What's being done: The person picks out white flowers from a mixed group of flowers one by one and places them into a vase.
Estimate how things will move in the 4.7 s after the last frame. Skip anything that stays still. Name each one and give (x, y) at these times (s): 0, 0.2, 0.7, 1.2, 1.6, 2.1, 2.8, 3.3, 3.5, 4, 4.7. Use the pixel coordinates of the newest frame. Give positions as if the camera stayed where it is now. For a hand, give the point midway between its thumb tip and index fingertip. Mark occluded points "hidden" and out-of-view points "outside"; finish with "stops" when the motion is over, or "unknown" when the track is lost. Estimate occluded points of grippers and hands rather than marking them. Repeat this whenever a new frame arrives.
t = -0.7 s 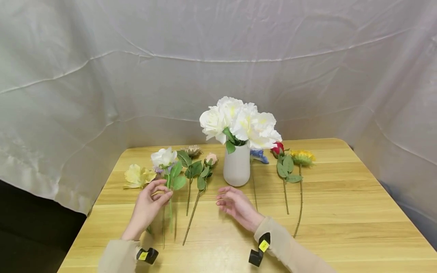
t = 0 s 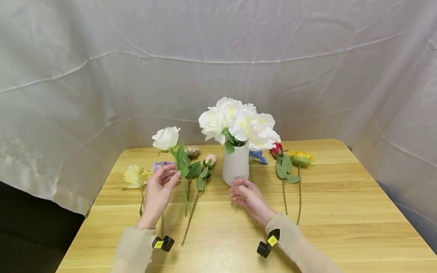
white rose with green leaves: (172, 148) (174, 140) (191, 122) (209, 111) (213, 111) (214, 112) (228, 113) (239, 117) (238, 117) (241, 116) (243, 121)
left hand: (180, 170) (184, 163) (203, 148) (224, 136) (228, 132) (227, 133) (235, 129) (240, 131) (239, 132) (242, 131) (242, 137)
right hand: (235, 186) (239, 183) (247, 167) (257, 155) (250, 150) (256, 141) (257, 141) (257, 143) (256, 142) (255, 143) (254, 146)

